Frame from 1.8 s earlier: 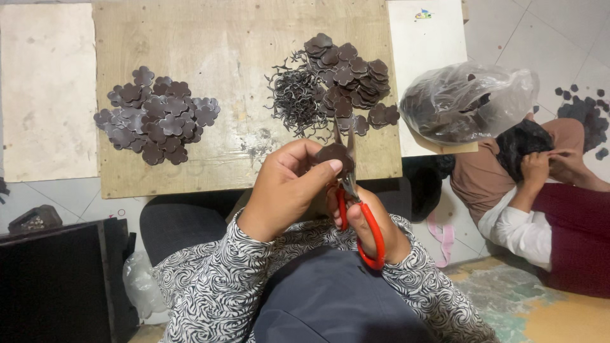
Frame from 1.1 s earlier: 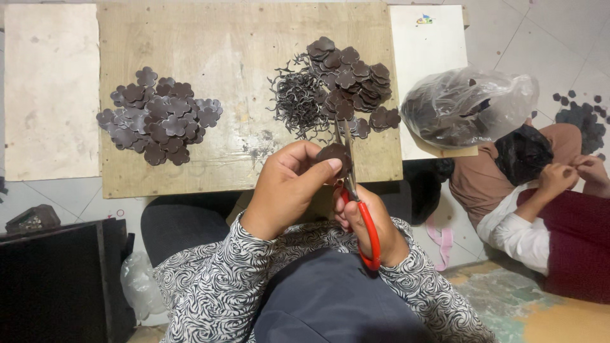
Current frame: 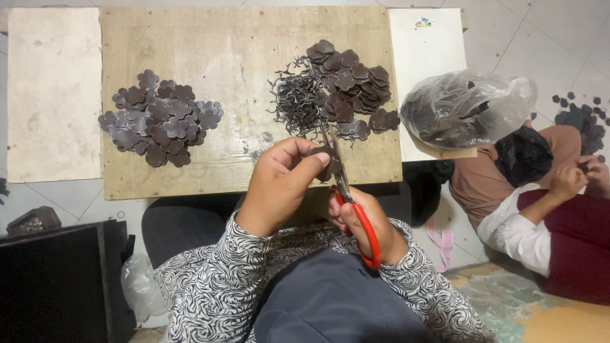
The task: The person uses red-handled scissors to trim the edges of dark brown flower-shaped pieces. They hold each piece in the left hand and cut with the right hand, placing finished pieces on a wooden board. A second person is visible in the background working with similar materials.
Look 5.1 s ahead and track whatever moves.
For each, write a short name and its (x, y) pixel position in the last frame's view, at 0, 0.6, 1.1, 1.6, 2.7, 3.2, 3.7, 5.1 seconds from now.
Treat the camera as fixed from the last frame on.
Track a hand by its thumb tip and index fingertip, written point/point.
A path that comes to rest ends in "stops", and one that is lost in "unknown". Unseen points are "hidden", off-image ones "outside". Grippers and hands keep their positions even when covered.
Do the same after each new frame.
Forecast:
dark brown flower-shaped piece: (322, 162) (314, 161) (309, 160) (319, 148) (318, 152) (320, 153) (319, 151) (328, 149)

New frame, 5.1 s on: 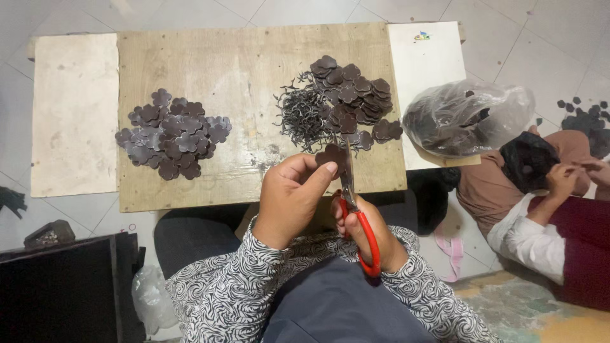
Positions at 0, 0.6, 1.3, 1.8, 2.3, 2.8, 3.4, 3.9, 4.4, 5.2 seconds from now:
dark brown flower-shaped piece: (332, 159) (329, 160) (329, 160) (332, 161) (331, 165) (331, 165) (335, 172) (337, 177) (331, 174) (334, 173)
left hand: (330, 168)/(333, 172) (326, 167)/(329, 171) (325, 167)/(325, 174) (328, 168)/(326, 176) (329, 169)/(329, 170) (329, 170)/(328, 169) (331, 175)/(330, 172) (334, 180)/(336, 181) (330, 173)/(330, 170) (331, 171)/(329, 169)
right hand: (349, 216)/(338, 218) (350, 216)/(341, 223) (345, 221)/(338, 224) (348, 217)/(338, 223) (347, 222)/(333, 221) (347, 217)/(336, 223) (353, 226)/(331, 224) (359, 226)/(331, 223) (357, 219)/(336, 224) (349, 212)/(338, 220)

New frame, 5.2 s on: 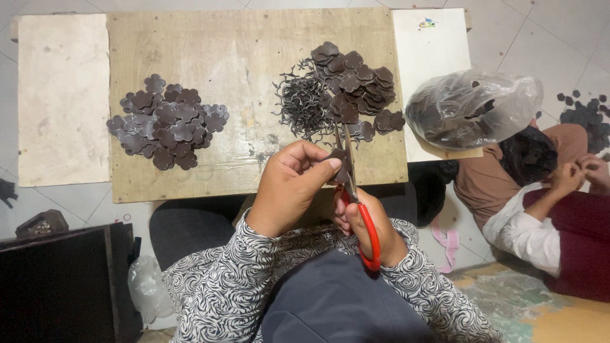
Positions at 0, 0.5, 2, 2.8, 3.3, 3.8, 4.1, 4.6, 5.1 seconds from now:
dark brown flower-shaped piece: (335, 165) (328, 164) (322, 160) (316, 157) (314, 156) (321, 152) (325, 156) (322, 155) (319, 152)
left hand: (333, 163)/(331, 161) (326, 160)/(325, 158) (323, 156)/(325, 153) (323, 158)/(318, 139) (322, 156)/(314, 133) (324, 157)/(325, 163) (328, 160)/(330, 164) (324, 160)/(327, 162) (320, 154)/(324, 161)

